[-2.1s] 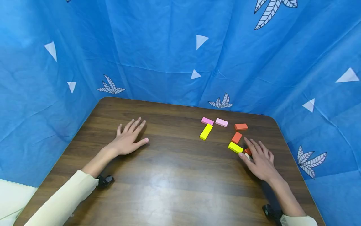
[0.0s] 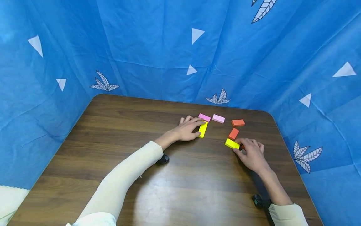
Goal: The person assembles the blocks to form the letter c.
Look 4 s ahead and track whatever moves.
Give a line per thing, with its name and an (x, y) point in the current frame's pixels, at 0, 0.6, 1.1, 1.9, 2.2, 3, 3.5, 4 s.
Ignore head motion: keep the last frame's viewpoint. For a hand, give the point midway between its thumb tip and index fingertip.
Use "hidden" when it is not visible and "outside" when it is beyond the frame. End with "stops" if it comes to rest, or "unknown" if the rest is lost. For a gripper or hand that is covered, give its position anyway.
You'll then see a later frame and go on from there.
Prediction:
long yellow block: (203, 129) (202, 131) (197, 133) (185, 135) (179, 136) (163, 136) (154, 138) (154, 138)
short yellow block: (232, 144) (231, 144) (228, 143) (215, 139) (210, 136) (196, 129) (189, 128) (185, 127)
left hand: (204, 129) (203, 132) (199, 133) (186, 136) (180, 137) (163, 137) (155, 139) (154, 137)
right hand: (236, 148) (235, 147) (231, 146) (217, 140) (212, 138) (199, 131) (191, 130) (187, 128)

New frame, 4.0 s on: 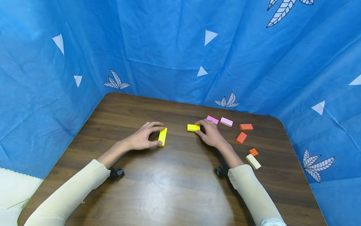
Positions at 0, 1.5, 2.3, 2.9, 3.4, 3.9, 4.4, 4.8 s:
short yellow block: (193, 128) (179, 126) (173, 125) stops
right hand: (195, 129) (179, 126) (174, 125) (173, 125) (172, 124) (174, 123) (192, 125) (213, 120)

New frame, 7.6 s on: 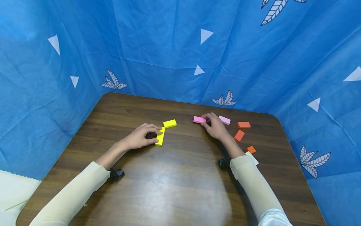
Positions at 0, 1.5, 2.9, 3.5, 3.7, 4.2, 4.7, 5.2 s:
bright pink block: (199, 120) (184, 122) stops
right hand: (202, 121) (186, 122) (184, 123) (187, 122) (193, 121) (215, 119) (230, 121) (229, 122)

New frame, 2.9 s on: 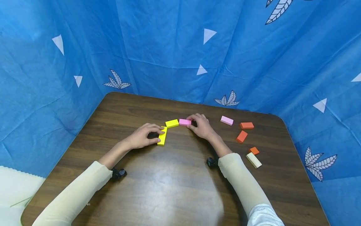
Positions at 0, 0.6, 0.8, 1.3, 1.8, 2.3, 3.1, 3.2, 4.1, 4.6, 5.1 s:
pale pink block: (227, 121) (227, 121) (227, 121) (227, 121) (227, 121) (227, 121) (226, 121) (225, 121) (219, 122) (213, 123) (208, 123)
right hand: (187, 123) (189, 122) (196, 121) (217, 120) (233, 121) (232, 122) (232, 123) (231, 123) (224, 124) (218, 125) (212, 125)

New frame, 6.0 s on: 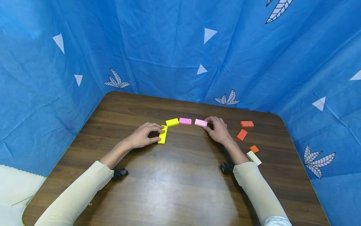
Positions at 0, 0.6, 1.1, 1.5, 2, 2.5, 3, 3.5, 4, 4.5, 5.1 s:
red-orange block: (242, 135) (242, 135) (242, 135) (242, 135) (242, 135) (242, 136) (243, 137) (239, 136) (238, 134) (234, 136) (227, 138)
right hand: (205, 125) (201, 125) (201, 126) (201, 126) (213, 129) (243, 134) (245, 136) (242, 137) (241, 137) (237, 138) (230, 140)

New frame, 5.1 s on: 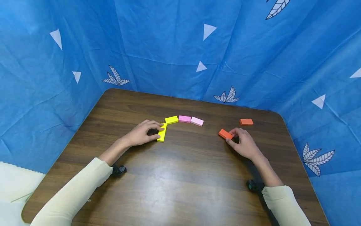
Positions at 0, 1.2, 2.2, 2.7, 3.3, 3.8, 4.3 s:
red-orange block: (226, 135) (211, 137) (192, 143) (183, 144) (174, 147) (168, 148) (166, 147)
right hand: (229, 138) (213, 141) (195, 146) (186, 147) (177, 150) (170, 152) (167, 153)

